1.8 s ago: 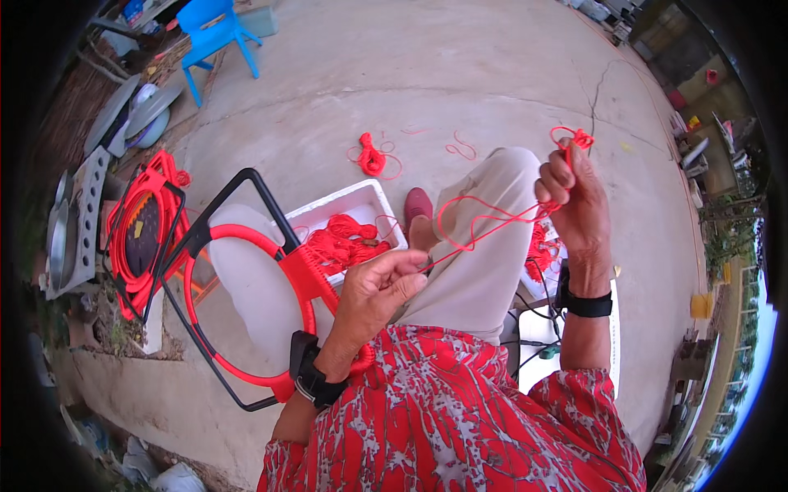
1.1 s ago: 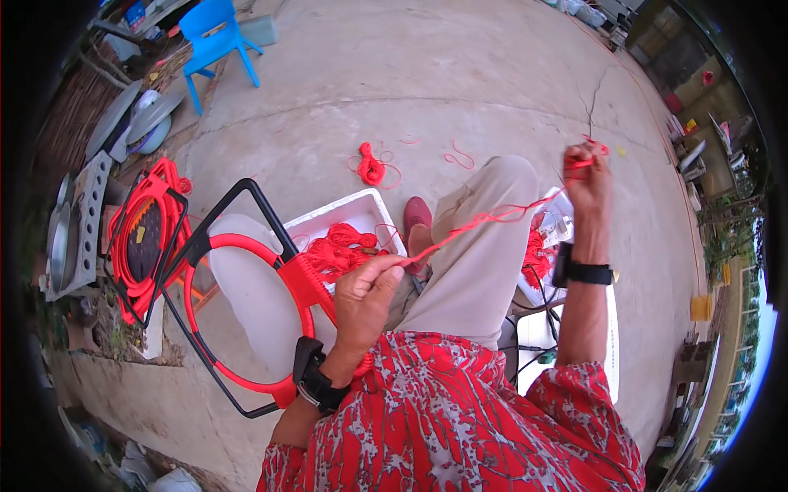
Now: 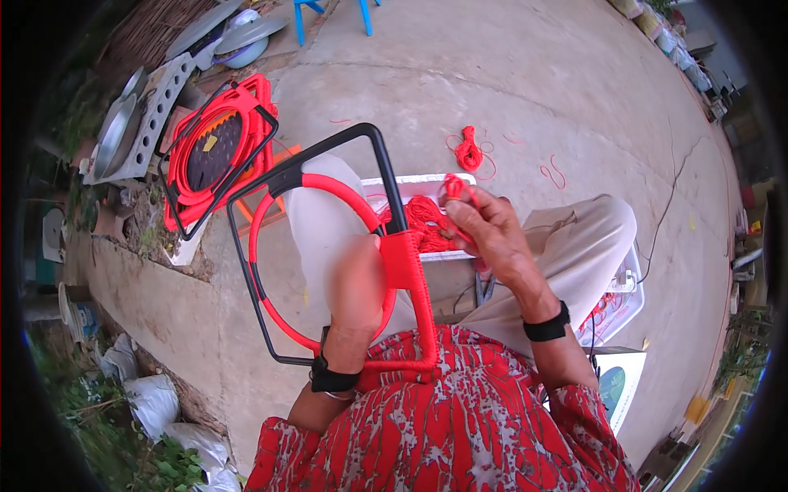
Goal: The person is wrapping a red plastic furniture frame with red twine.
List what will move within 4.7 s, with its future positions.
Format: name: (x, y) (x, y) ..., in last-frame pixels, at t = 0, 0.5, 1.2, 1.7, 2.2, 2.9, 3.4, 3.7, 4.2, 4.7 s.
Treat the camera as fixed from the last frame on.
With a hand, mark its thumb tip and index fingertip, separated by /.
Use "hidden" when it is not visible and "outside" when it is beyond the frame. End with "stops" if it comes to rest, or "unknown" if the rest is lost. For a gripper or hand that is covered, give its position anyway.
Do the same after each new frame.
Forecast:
red ring frame with black rectangular border: (330, 256) (345, 252) (346, 253) (349, 255) (347, 255) (350, 255) (347, 255) (339, 257) (343, 252) (345, 250)
small bundle of red twine: (456, 191) (385, 232) (378, 236) (379, 236) (378, 235) (399, 230) (465, 159) (637, 179) (530, 238) (460, 239)
left hand: (368, 238)/(382, 232) (395, 240)/(410, 233) (392, 242)/(398, 239) (396, 243)/(401, 235) (395, 242)/(398, 235) (407, 248)/(398, 222) (381, 255)/(386, 236) (383, 244)/(388, 229) (384, 236)/(394, 231) (386, 233)/(396, 234)
right hand: (453, 201)/(443, 204) (411, 236)/(399, 226) (469, 218)/(459, 219) (456, 225)/(445, 212) (446, 232)/(435, 226) (407, 217)/(394, 211) (458, 179)/(444, 167) (621, 183)/(625, 148) (511, 242)/(502, 239) (438, 240)/(435, 232)

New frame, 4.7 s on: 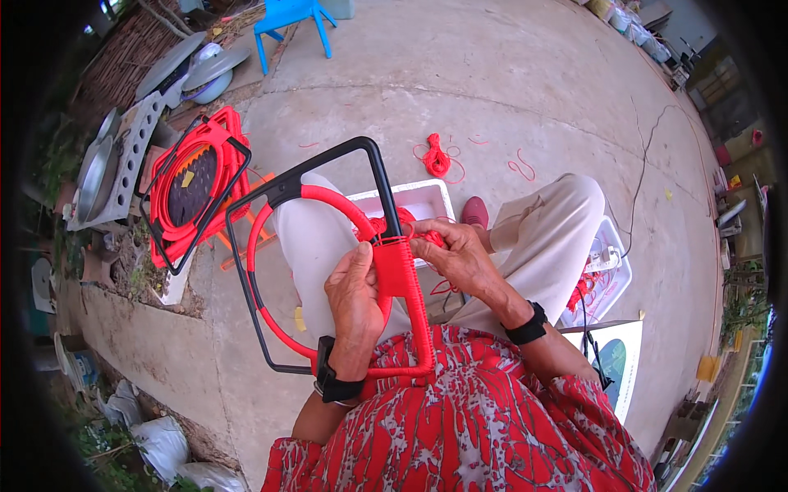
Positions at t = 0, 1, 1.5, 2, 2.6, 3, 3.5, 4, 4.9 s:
small bundle of red twine: (433, 240) (608, 148) (462, 234) (465, 216) (480, 224) (437, 245) (486, 255) (461, 256) (469, 259)
left hand: (362, 243)/(372, 244) (367, 236)/(378, 238) (355, 244)/(369, 242) (363, 240)/(376, 243) (360, 244)/(375, 246) (366, 250)/(374, 243) (380, 246)/(396, 244) (401, 240)/(427, 244) (386, 245)/(407, 246)
right hand: (412, 244)/(409, 237) (601, 147)/(605, 147) (443, 242)/(438, 238) (456, 226)/(456, 225) (474, 230)/(465, 210) (414, 257)/(413, 258) (467, 246)/(479, 263) (476, 196)/(470, 228) (469, 203)/(470, 229)

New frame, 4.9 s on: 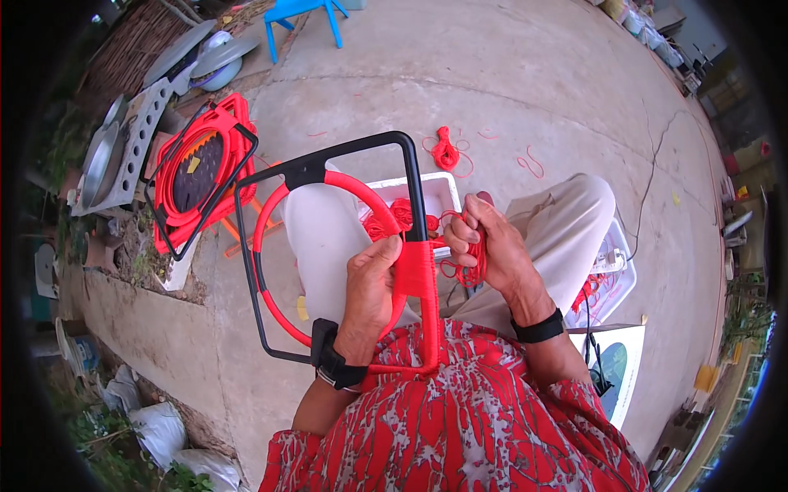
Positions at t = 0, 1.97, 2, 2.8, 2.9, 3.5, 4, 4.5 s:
red ring frame with black rectangular border: (336, 255) (258, 268) (259, 268) (330, 248) (330, 250) (332, 263) stops
small bundle of red twine: (474, 252) (344, 223) (342, 225) (475, 222) (472, 226) (459, 256) (488, 240) (422, 169)
left hand: (390, 235)/(412, 238) (208, 255)/(253, 247) (209, 255)/(254, 245) (376, 232)/(392, 230) (378, 234)/(394, 234) (388, 249)/(404, 250) (393, 242)/(407, 242) (400, 240)/(420, 232)
right hand: (475, 195)/(476, 222) (245, 277)/(285, 305) (246, 274)/(287, 305) (467, 219)/(471, 228) (462, 225)/(465, 220) (427, 252)/(433, 263) (481, 233)/(464, 231) (430, 190)/(433, 188)

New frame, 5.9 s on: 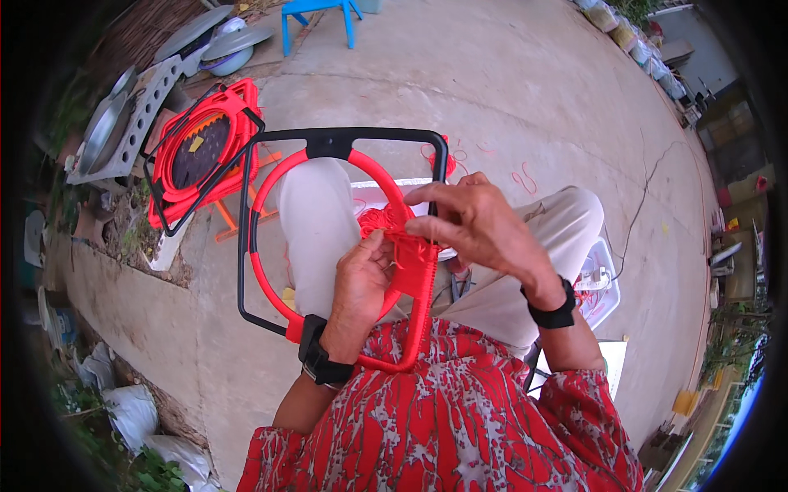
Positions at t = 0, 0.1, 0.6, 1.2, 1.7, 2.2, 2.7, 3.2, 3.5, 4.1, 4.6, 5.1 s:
small bundle of red twine: (379, 226) (380, 225) (393, 240) (383, 247) (383, 245) (448, 224) (446, 215) (464, 222) (546, 219) (584, 220) (487, 240) (445, 241)
left hand: (376, 232)/(394, 230) (373, 233)/(389, 230) (368, 233)/(385, 230) (385, 235)/(394, 234) (390, 239)/(397, 236) (389, 235)/(400, 225) (389, 236)/(392, 230) (390, 235)/(402, 231) (389, 230)/(403, 227) (389, 236)/(399, 232) (386, 232)/(401, 231) (367, 234)/(385, 233)
right hand: (419, 230)/(418, 203) (438, 223)/(433, 203) (459, 225)/(446, 196) (433, 229)/(433, 228) (416, 224)/(404, 228) (454, 234)/(449, 234) (446, 221)/(443, 219) (472, 214)/(463, 214) (561, 184)/(549, 194) (569, 221)/(567, 211) (464, 236)/(457, 229) (424, 243)/(407, 245)

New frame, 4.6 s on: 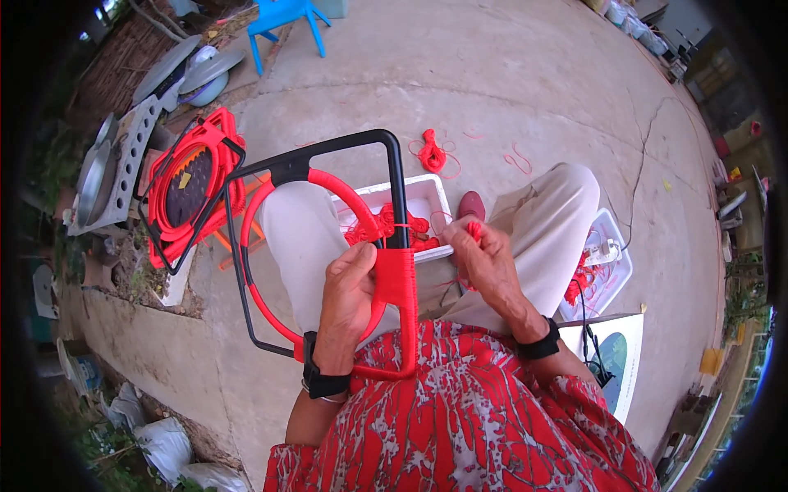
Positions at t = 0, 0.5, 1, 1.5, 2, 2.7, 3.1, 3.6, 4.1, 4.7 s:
red ring frame with black rectangular border: (320, 257) (316, 257) (315, 256) (307, 261) (303, 266) (310, 267) stops
small bundle of red twine: (474, 232) (428, 242) (500, 208) (507, 194) (452, 242) (475, 243) (484, 240) (410, 249) (416, 243) (389, 215)
left hand: (368, 242)/(384, 238) (350, 248)/(369, 243) (353, 251)/(372, 248) (350, 255)/(365, 251) (373, 266)/(387, 255) (373, 266)/(383, 257) (364, 262)/(384, 259) (338, 258)/(362, 252) (343, 257)/(359, 254) (351, 254)/(364, 250)
right hand: (449, 233)/(442, 227) (406, 248)/(391, 252) (494, 215)/(494, 204) (496, 204)/(489, 173) (423, 247)/(441, 269) (450, 250)/(466, 271) (453, 246)/(472, 269) (381, 258)/(385, 257) (390, 256)/(392, 260) (398, 226)/(395, 218)

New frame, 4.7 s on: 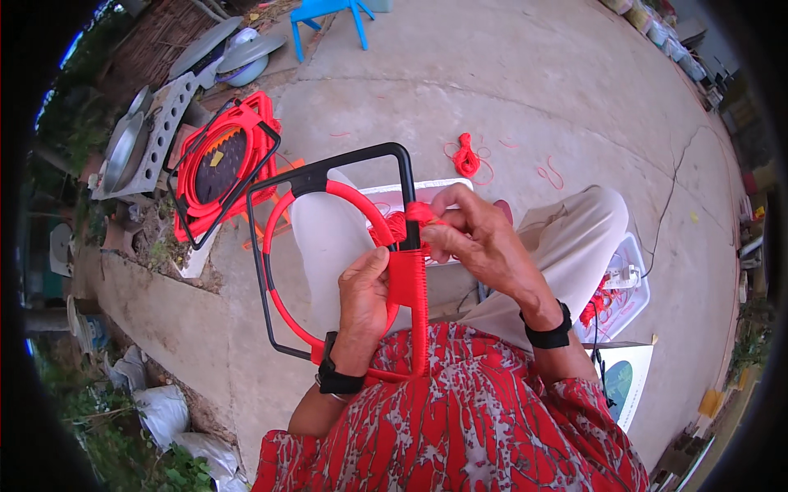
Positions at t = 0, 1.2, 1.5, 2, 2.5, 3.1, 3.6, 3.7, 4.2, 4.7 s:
small bundle of red twine: (421, 216) (386, 230) (423, 179) (371, 249) (370, 247) (376, 255) (607, 159) (644, 159) (462, 262) (463, 253)
left hand: (379, 249)/(391, 247) (367, 255)/(381, 254) (371, 253)/(385, 246) (379, 247)/(394, 239) (381, 247)/(392, 239) (391, 265)/(387, 240) (375, 251)/(378, 233) (377, 249)/(384, 237) (375, 247)/(388, 240) (378, 248)/(393, 240)
right hand: (429, 228)/(427, 220) (395, 252)/(404, 251) (440, 193)/(436, 185) (406, 241)/(397, 237) (440, 252)/(435, 251) (376, 262)/(370, 247) (604, 171)/(598, 142) (634, 162)/(633, 147) (434, 269)/(431, 256) (440, 254)/(437, 248)

